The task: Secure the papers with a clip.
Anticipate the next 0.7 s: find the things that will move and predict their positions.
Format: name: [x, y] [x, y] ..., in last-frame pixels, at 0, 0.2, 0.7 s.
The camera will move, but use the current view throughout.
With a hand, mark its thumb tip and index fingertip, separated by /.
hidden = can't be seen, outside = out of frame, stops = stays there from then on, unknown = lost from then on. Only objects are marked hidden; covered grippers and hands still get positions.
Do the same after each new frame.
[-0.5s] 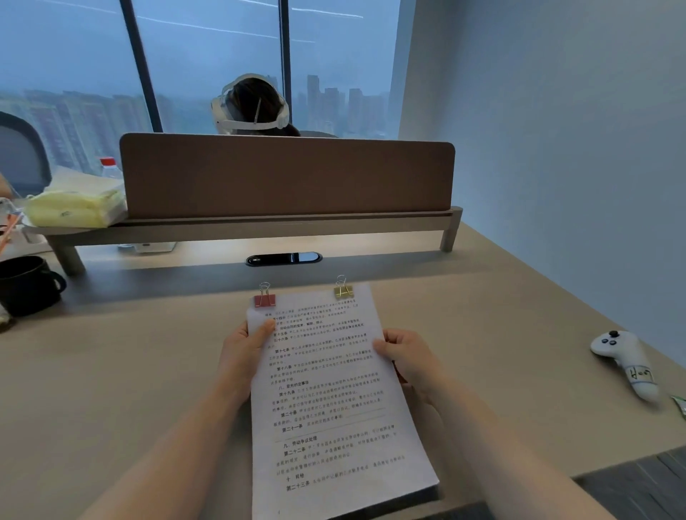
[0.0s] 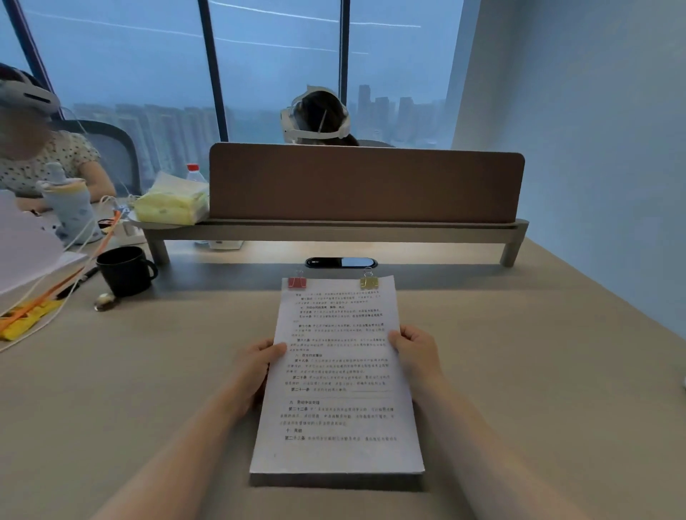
stack of printed papers with red and yellow binder clips: [338, 368] [305, 354] [225, 337]
left hand: [285, 349]/[290, 352] [254, 345]/[257, 348] [178, 325]/[181, 333]
right hand: [391, 338]/[397, 349] [360, 325]/[370, 333] [281, 313]/[275, 320]

